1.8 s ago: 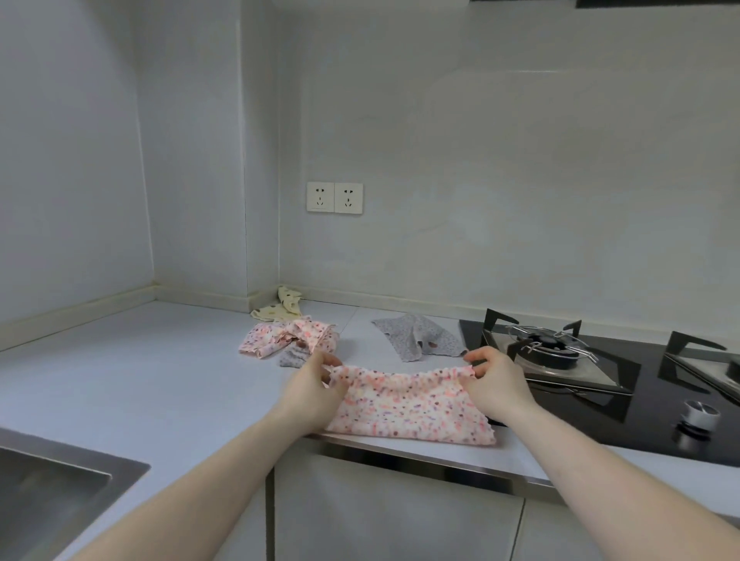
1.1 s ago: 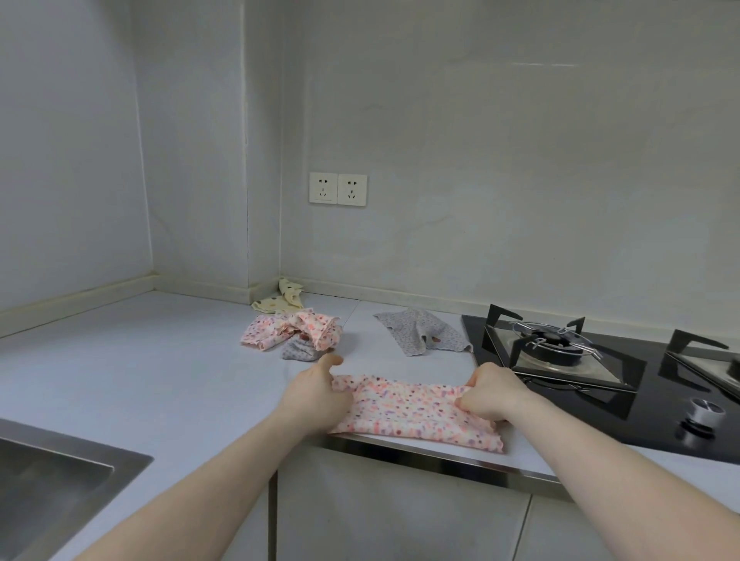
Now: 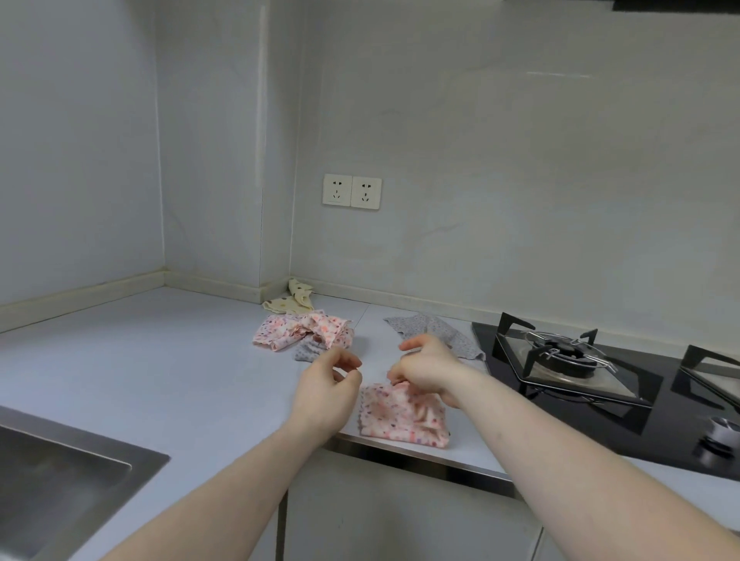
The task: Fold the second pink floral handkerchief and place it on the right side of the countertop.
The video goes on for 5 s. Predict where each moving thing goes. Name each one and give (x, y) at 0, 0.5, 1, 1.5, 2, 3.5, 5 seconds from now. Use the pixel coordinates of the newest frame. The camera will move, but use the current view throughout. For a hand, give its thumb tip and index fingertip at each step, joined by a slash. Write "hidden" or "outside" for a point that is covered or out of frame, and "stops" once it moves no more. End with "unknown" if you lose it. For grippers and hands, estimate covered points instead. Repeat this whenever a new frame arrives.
pink floral handkerchief: (404, 414) (399, 412) (398, 411) (394, 412) (396, 398) (465, 315) outside
left hand: (351, 374)/(360, 367) (370, 393)/(366, 374) (368, 403)/(367, 362) (378, 397)/(359, 396) (365, 385)/(377, 384) (436, 307)/(434, 292) outside
right hand: (390, 379)/(399, 351) (421, 377)/(432, 362) (410, 399)/(413, 387) (407, 393)/(410, 379) (424, 400)/(415, 391) (498, 320)/(505, 323) outside

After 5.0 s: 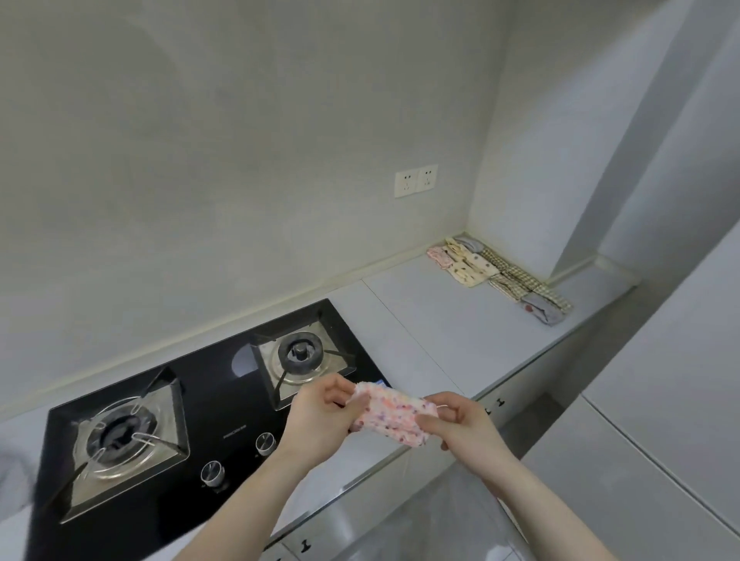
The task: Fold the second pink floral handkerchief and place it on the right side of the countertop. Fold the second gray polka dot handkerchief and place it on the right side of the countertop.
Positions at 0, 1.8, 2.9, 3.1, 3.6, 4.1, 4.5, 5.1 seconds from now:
gray polka dot handkerchief: (10, 481) (10, 481) (10, 481) (10, 481) (10, 481) outside outside outside
left hand: (364, 396)/(356, 396) (434, 312)/(431, 309) outside outside outside outside outside outside

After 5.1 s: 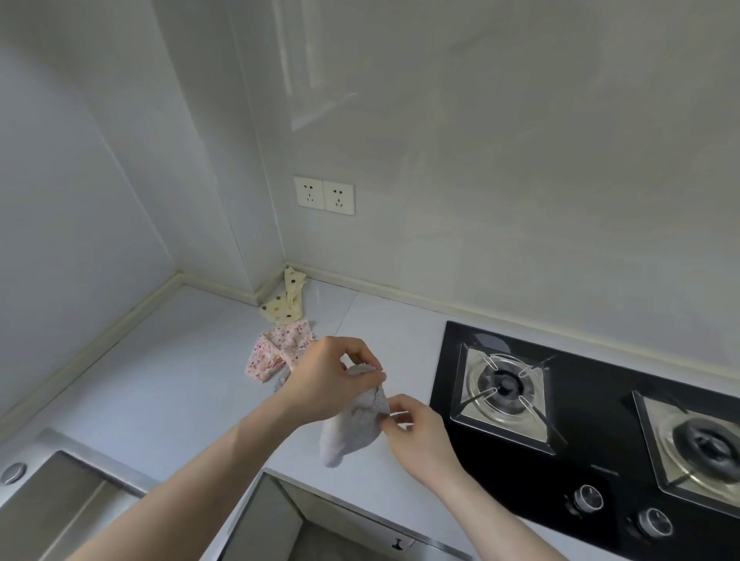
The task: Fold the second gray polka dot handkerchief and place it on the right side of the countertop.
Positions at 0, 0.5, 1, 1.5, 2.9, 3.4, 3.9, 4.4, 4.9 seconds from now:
gray polka dot handkerchief: (354, 422) (377, 460) (382, 441) (383, 443) (386, 431) (385, 432) (399, 432) (403, 435) (381, 426)
left hand: (381, 373)/(379, 375) (399, 396)/(393, 398) (363, 371)/(356, 375) (356, 386)/(347, 385) (322, 458)/(327, 459) (321, 460)/(325, 463) (327, 482)/(339, 462) (326, 465)/(328, 466) (318, 452)/(329, 442)
right hand: (379, 415)/(375, 409) (429, 443)/(414, 439) (416, 390)/(417, 394) (413, 399)/(411, 396) (413, 488)/(402, 491) (415, 500)/(404, 506) (418, 468)/(437, 448) (415, 464)/(427, 459) (360, 439)/(369, 423)

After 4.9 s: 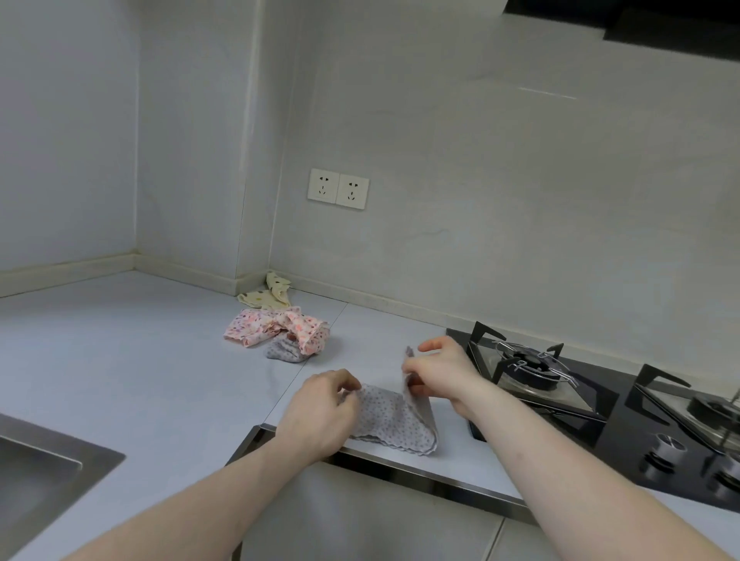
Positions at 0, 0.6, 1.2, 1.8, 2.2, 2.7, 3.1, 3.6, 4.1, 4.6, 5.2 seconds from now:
gray polka dot handkerchief: (399, 419) (379, 410) (380, 414) (380, 407) (379, 407) (378, 410) (376, 410) (380, 408) (389, 402) (627, 321) outside
left hand: (349, 392)/(361, 385) (348, 383)/(341, 364) (360, 404)/(356, 373) (346, 392)/(357, 387) (345, 398)/(358, 398) (365, 403)/(354, 405) (348, 401)/(358, 379) (358, 409)/(355, 393) (359, 413)/(362, 372) (596, 293)/(570, 315) (732, 290)/(711, 307)
right hand: (408, 370)/(417, 351) (402, 382)/(410, 369) (403, 413)/(403, 376) (411, 407)/(403, 401) (411, 412)/(405, 411) (394, 402)/(409, 421) (391, 404)/(403, 387) (403, 423)/(406, 400) (407, 423)/(407, 393) (667, 343)/(651, 334) outside

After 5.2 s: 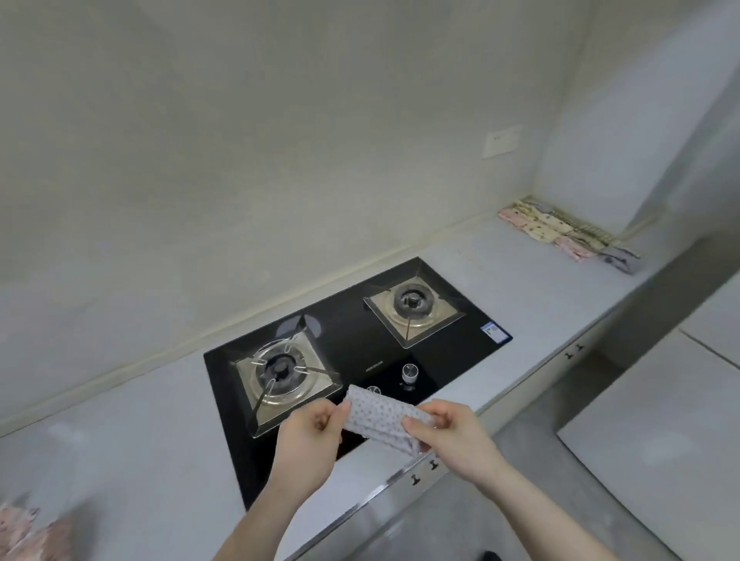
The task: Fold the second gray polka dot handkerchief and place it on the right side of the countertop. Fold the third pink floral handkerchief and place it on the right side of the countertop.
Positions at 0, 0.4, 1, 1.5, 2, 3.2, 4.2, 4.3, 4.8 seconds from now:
gray polka dot handkerchief: (385, 419) (502, 336) (586, 307) (623, 277) (612, 270) hidden hidden hidden hidden
left hand: (346, 401)/(334, 435) (478, 323)/(475, 344) (549, 293)/(547, 290) (559, 264)/(559, 261) (564, 254)/(564, 252) (432, 502)/(423, 496) outside outside outside
right hand: (405, 421)/(406, 424) (523, 345)/(520, 344) (603, 316)/(600, 319) (634, 283)/(633, 288) (628, 275)/(629, 285) (436, 415)/(417, 399) (174, 543)/(151, 527) (166, 541)/(146, 523) (130, 558)/(110, 537)

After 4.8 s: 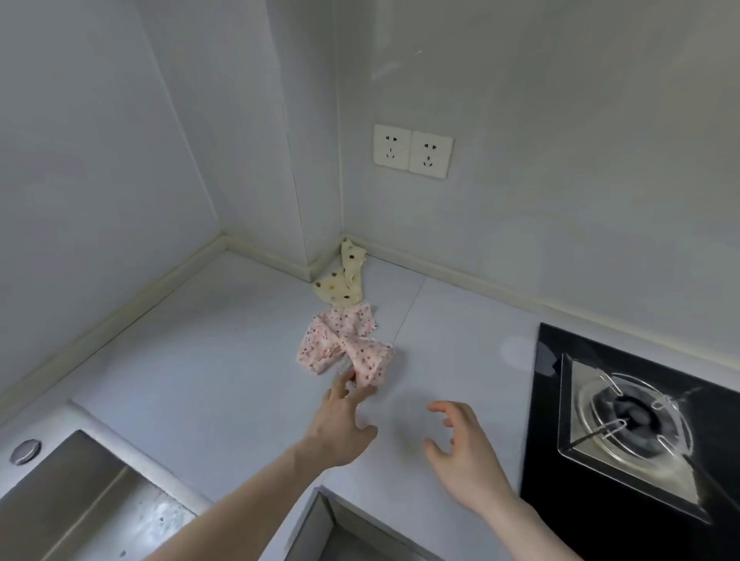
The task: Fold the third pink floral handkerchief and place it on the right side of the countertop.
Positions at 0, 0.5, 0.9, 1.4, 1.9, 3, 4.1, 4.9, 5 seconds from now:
pink floral handkerchief: (365, 355) (365, 355) (372, 370) (383, 435) (376, 436) (404, 441) (411, 520) (425, 450) (427, 436)
left hand: (373, 425)/(374, 383) (363, 429)/(364, 390) (362, 432)/(367, 424) (360, 527)/(348, 518) (372, 472)/(379, 431) (388, 472)/(391, 489) outside (363, 431)/(377, 432) (371, 421)/(383, 424)
right hand: (429, 441)/(427, 409) (399, 448)/(401, 422) (398, 452)/(399, 421) (409, 494)/(417, 469) (406, 491)/(410, 498) (474, 485)/(462, 480) outside (532, 496)/(511, 477) (529, 479)/(513, 461)

